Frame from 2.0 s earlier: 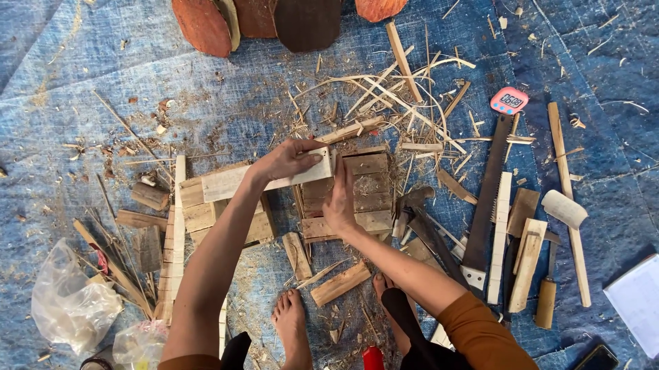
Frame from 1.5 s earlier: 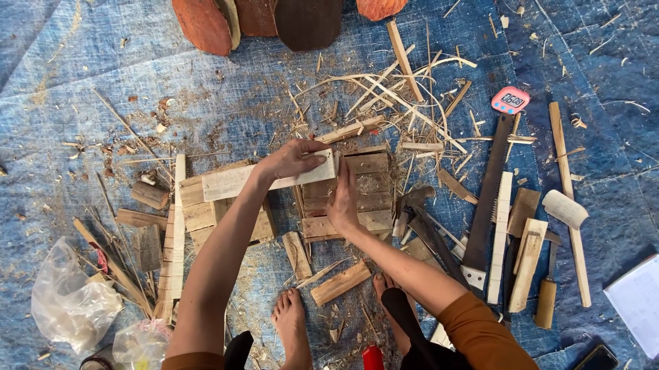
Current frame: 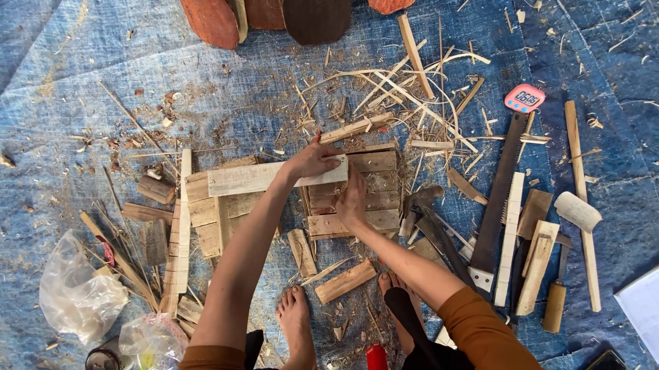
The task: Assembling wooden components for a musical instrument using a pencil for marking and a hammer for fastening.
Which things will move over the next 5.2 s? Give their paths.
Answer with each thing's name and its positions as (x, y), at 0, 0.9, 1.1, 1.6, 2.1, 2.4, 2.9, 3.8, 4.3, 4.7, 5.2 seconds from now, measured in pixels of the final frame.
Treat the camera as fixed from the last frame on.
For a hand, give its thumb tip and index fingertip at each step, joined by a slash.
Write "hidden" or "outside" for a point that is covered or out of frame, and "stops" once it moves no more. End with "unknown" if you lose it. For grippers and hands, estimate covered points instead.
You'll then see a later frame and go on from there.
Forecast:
right hand: (346, 196)/(348, 161) (343, 193)/(346, 159) (344, 191)/(348, 159) (346, 193)/(348, 159) (343, 192)/(348, 164) (343, 195)/(353, 169) (355, 201)/(361, 181) (345, 196)/(347, 163) stops

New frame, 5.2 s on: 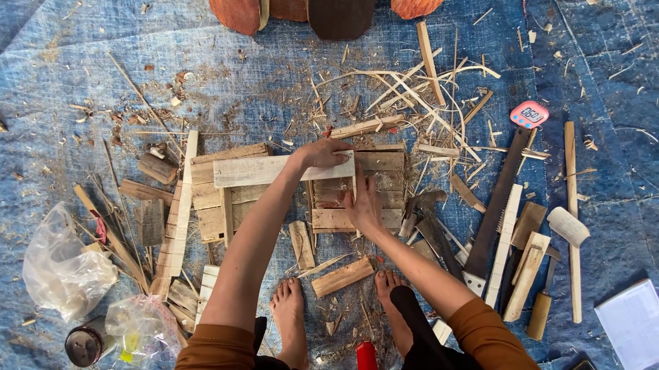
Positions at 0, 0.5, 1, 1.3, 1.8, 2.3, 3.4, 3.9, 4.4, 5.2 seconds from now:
long pale plank with attached side piece: (282, 169) (283, 169) (270, 175) (273, 173) (277, 170) (287, 172) (284, 192) (286, 192) (292, 194) (296, 197)
short pale wooden slat: (355, 190) (357, 198) (357, 198) (355, 198) (388, 190) (379, 203) stops
claw hammer with dark handle: (432, 237) (432, 237) (432, 237) (432, 237) (432, 237) (432, 237) (397, 208) (396, 211) stops
left hand: (345, 158)/(352, 151) (346, 159)/(352, 151) (336, 162)/(342, 156) (337, 163)/(342, 156) (336, 181)/(343, 145) (354, 177)/(350, 130) (350, 188)/(359, 141) (352, 193)/(361, 149) (355, 194)/(358, 143) (359, 186)/(354, 133)
right hand: (347, 195)/(357, 163) (422, 212)/(431, 195) (421, 212)/(431, 196) (342, 209)/(351, 178) (380, 206)/(387, 185) (434, 225)/(452, 210) (392, 215)/(395, 192) (387, 224)/(390, 197) stops

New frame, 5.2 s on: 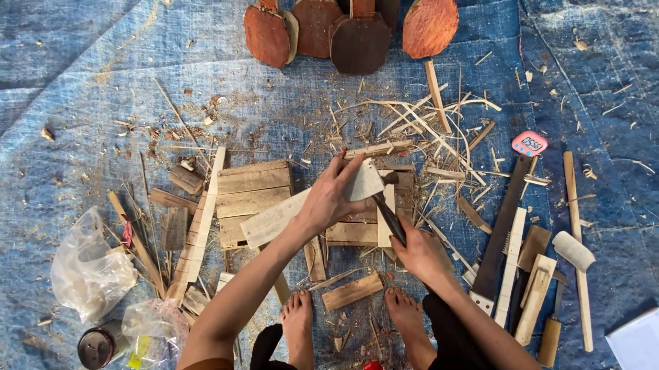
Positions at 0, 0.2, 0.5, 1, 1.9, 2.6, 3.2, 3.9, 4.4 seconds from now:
long pale plank with attached side piece: (309, 208) (303, 210) (294, 206) (294, 206) (309, 226) (293, 236) (304, 208) (307, 210) (322, 205)
claw hammer with dark handle: (395, 226) (393, 224) (410, 225) (421, 228) (409, 208) (412, 226) (429, 211) (373, 221) (363, 224)
left hand: (367, 201)/(364, 153) (357, 206)/(358, 164) (353, 193)/(349, 150) (348, 181)/(338, 145) (345, 171)/(350, 156) (338, 186)/(351, 152) (331, 191)/(342, 158) (333, 152)/(330, 112) (340, 151)/(333, 110)
right hand: (390, 240)/(397, 220) (387, 236)/(392, 214) (404, 231)/(407, 216) (417, 227)/(403, 197) (397, 213)/(411, 177) (399, 230)/(399, 191) (423, 221)/(408, 180) (365, 218)/(375, 179) (357, 215)/(373, 185)

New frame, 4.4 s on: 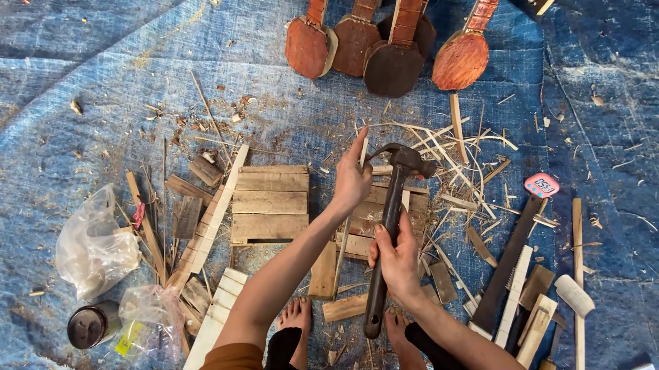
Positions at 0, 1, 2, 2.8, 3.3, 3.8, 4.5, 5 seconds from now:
long pale plank with attached side piece: (348, 214) (311, 190) (355, 163) (331, 164) stops
claw hammer with dark handle: (386, 236) (450, 256) (421, 259) (459, 265) stops
left hand: (367, 167)/(366, 128) (357, 227)/(359, 203) (404, 201)/(404, 201) (290, 199)/(300, 185) (170, 287)/(180, 265) (159, 297)/(162, 265) (129, 249)/(143, 237) (271, 138)/(270, 135)
right hand: (380, 228)/(396, 202) (445, 242)/(446, 233) (417, 249)/(432, 234) (469, 275)/(477, 265) (501, 261)/(496, 240) (481, 270)/(467, 234) (424, 272)/(417, 245) (383, 180)/(384, 176)

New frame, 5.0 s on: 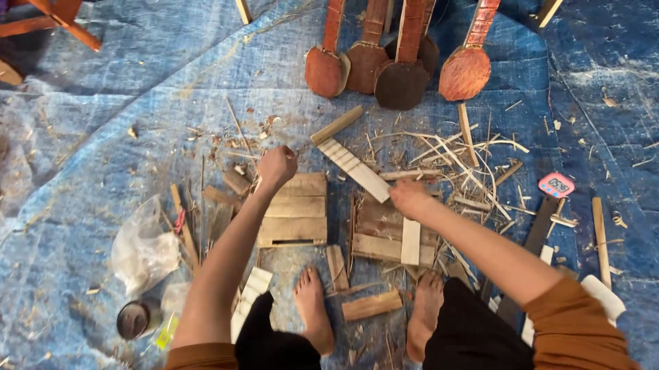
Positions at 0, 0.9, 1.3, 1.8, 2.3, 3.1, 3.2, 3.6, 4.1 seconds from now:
long pale plank with attached side piece: (354, 170) (332, 155) (337, 128) (314, 141) (325, 177) (333, 186) (333, 184) (327, 179) (332, 180)
short pale wooden slat: (411, 234) (411, 234) (411, 234) (411, 234) (411, 234) (411, 234) (411, 234) (398, 218) (389, 217)
left hand: (292, 159)/(291, 157) (309, 163)/(310, 161) (310, 164)/(306, 147) (313, 153)/(321, 132) (307, 203)/(306, 178) (363, 218)/(363, 194) (365, 215)/(365, 192) (367, 210)/(364, 187) (370, 210)/(370, 186)
right hand: (395, 197)/(396, 194) (362, 200)/(361, 171) (372, 173)/(373, 148) (381, 187)/(364, 170) (381, 197)/(380, 196) (387, 203)/(396, 202) (388, 204)/(400, 203) (383, 224)/(405, 216) (384, 232)/(389, 207)

